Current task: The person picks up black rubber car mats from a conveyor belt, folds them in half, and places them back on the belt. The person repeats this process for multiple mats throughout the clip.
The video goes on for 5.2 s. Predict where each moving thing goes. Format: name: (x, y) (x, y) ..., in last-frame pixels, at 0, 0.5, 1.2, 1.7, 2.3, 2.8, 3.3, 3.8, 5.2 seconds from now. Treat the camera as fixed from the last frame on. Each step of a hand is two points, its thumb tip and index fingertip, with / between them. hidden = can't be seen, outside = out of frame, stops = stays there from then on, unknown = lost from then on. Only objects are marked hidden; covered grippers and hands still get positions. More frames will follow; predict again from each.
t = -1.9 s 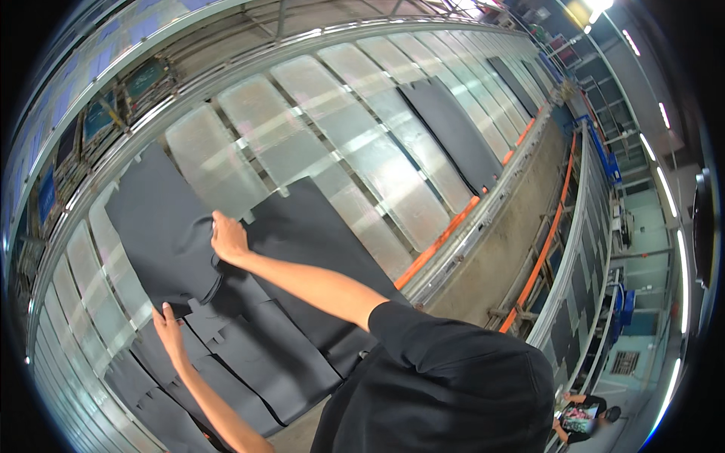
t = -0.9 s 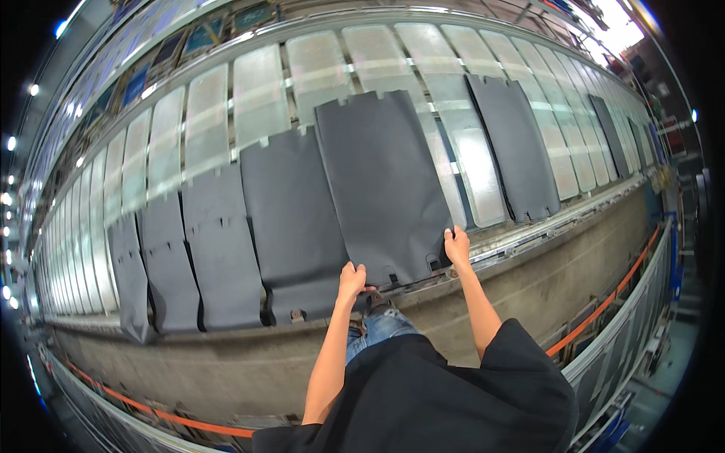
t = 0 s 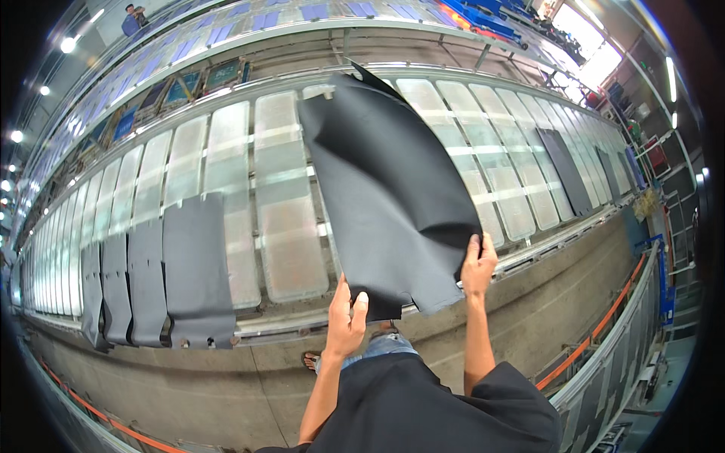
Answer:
black rubber mat: (391, 193) (410, 203) (402, 203) stops
stack of black rubber mats: (197, 270) (197, 270) (197, 270) (197, 270) (199, 274) (142, 269) (159, 292) (66, 318) (121, 320)
left hand: (362, 293)/(354, 268) (384, 269)/(378, 274) (359, 309)/(353, 308) (296, 405)/(302, 399) (194, 385)/(199, 383) (150, 350)/(154, 350) (117, 331)/(120, 330) (70, 297)/(85, 288) (118, 343)/(123, 347)
right hand: (473, 235)/(470, 232) (459, 243)/(460, 243) (435, 239)/(437, 232) (258, 316)/(266, 311) (243, 299)/(249, 300) (173, 269)/(182, 249) (192, 284)/(216, 268) (70, 326)/(78, 307) (144, 351)/(154, 350)

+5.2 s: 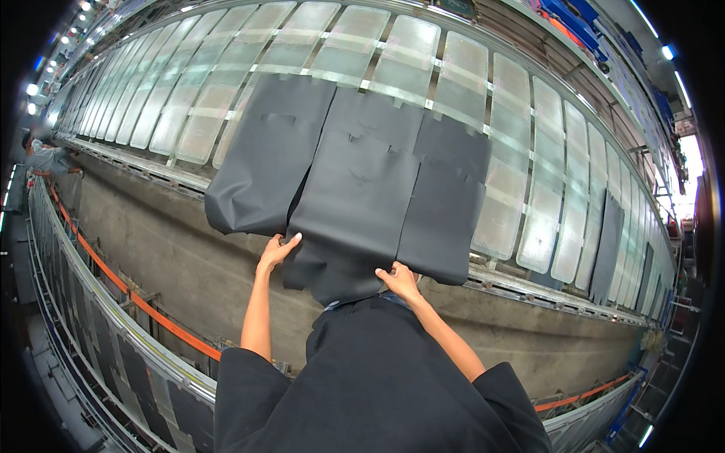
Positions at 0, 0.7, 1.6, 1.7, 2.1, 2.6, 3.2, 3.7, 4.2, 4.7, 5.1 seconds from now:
stack of black rubber mats: (353, 215) (352, 209) (442, 221) (470, 225) (423, 257) (428, 247) (428, 240) (434, 253) (474, 287) (367, 164) (198, 198)
left hand: (298, 238)/(284, 240) (294, 239)/(282, 232) (357, 177)/(367, 168) (375, 199)/(383, 182) (370, 266)/(370, 260) (369, 266)/(367, 267) (367, 269)/(360, 265) (382, 282)/(374, 287) (440, 269)/(428, 249) (253, 108)/(262, 102) (165, 188)/(174, 176)
right hand: (378, 270)/(387, 271) (374, 263)/(383, 267) (530, 216)/(533, 203) (546, 241)/(553, 227) (455, 283)/(458, 280) (454, 285)/(454, 283) (452, 287)/(454, 285) (472, 287)/(475, 286) (534, 281)/(535, 273) (502, 164)/(502, 147) (269, 214)/(278, 223)

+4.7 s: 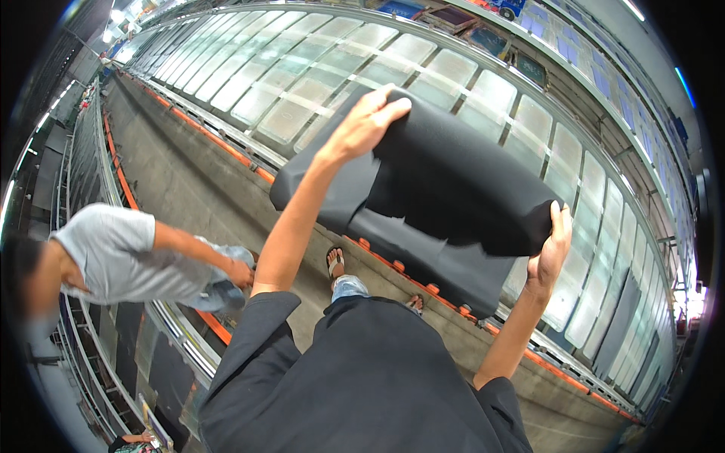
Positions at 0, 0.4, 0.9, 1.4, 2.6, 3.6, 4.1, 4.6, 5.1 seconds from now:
stack of black rubber mats: (464, 181) (303, 169) (334, 187) (340, 182) (301, 135) (358, 167) (361, 158) (419, 199) (419, 197)
left hand: (404, 106)/(406, 105) (262, 145)/(272, 140) (281, 190)/(284, 190) (281, 191)/(285, 197) (269, 89)/(276, 91) (313, 166)/(309, 162) (315, 154)/(318, 157) (366, 200)/(365, 195) (367, 198)/(365, 200)
right hand: (558, 208)/(559, 198) (360, 201)/(364, 212) (346, 236)/(349, 242) (348, 235)/(344, 237) (373, 129)/(378, 130) (381, 201)/(391, 204) (386, 187)/(398, 190) (442, 239)/(451, 241) (434, 240)/(443, 245)

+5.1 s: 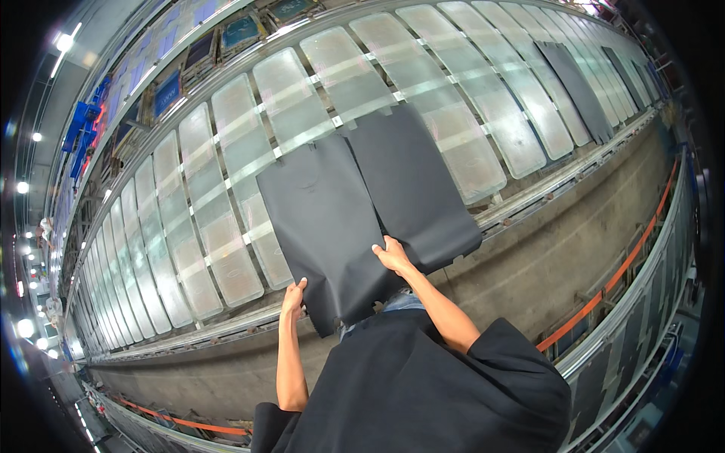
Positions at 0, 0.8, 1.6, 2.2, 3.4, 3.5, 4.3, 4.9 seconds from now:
stack of black rubber mats: (326, 232) (393, 198) (418, 200) (597, 232) (646, 132) (644, 124) (567, 95) (572, 90)
left hand: (300, 280)/(302, 279) (379, 250)/(368, 249) (388, 219)/(389, 204) (583, 234)/(584, 219) (643, 123)/(640, 121) (641, 117)/(639, 115) (569, 117)/(558, 117) (583, 111)/(575, 103)
right hand: (374, 245)/(384, 235) (452, 209)/(459, 200) (462, 190)/(463, 183) (613, 263)/(609, 259) (661, 147)/(658, 147) (659, 140)/(656, 139) (587, 108)/(586, 110) (588, 107)/(587, 109)

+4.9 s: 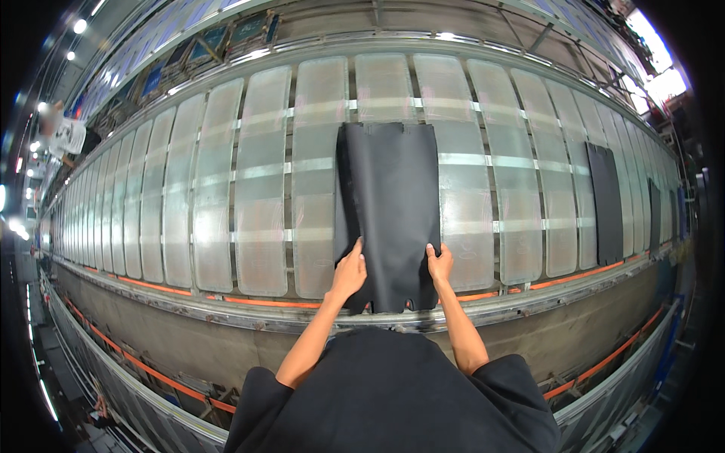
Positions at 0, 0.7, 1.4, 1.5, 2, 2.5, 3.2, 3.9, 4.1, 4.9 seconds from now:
stack of black rubber mats: (391, 215) (387, 210) (385, 206) (386, 205) (402, 214) (380, 245) (393, 274) (412, 273) (423, 272) (393, 261)
left hand: (360, 257)/(358, 240) (335, 189)/(332, 176) (345, 143)/(343, 134) (345, 143)/(343, 136) (409, 237)/(414, 224) (401, 275)/(406, 259) (338, 287)/(321, 267) (342, 272)/(346, 261) (353, 288)/(354, 276) (377, 264)/(371, 231)
right hand: (430, 245)/(435, 246) (428, 250)/(437, 250) (425, 250)/(438, 252) (425, 250)/(438, 252) (437, 247)/(462, 231) (436, 265)/(416, 227) (440, 305)/(436, 288) (469, 304)/(452, 278) (485, 294)/(463, 268) (435, 233)/(416, 221)

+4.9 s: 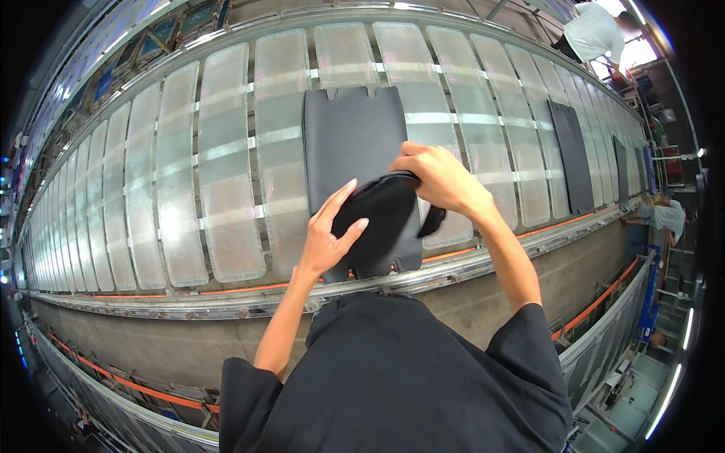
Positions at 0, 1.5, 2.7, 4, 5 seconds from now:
stack of black rubber mats: (379, 215) (364, 172) (358, 162) (371, 190) (387, 212)
left hand: (363, 221)/(352, 186) (335, 161)/(334, 153) (339, 188)/(339, 183) (354, 230)/(358, 225) (357, 235)/(332, 209)
right hand: (419, 181)/(399, 171) (365, 170)/(357, 131) (348, 98)/(351, 102) (401, 223)/(407, 207) (447, 220)/(422, 190)

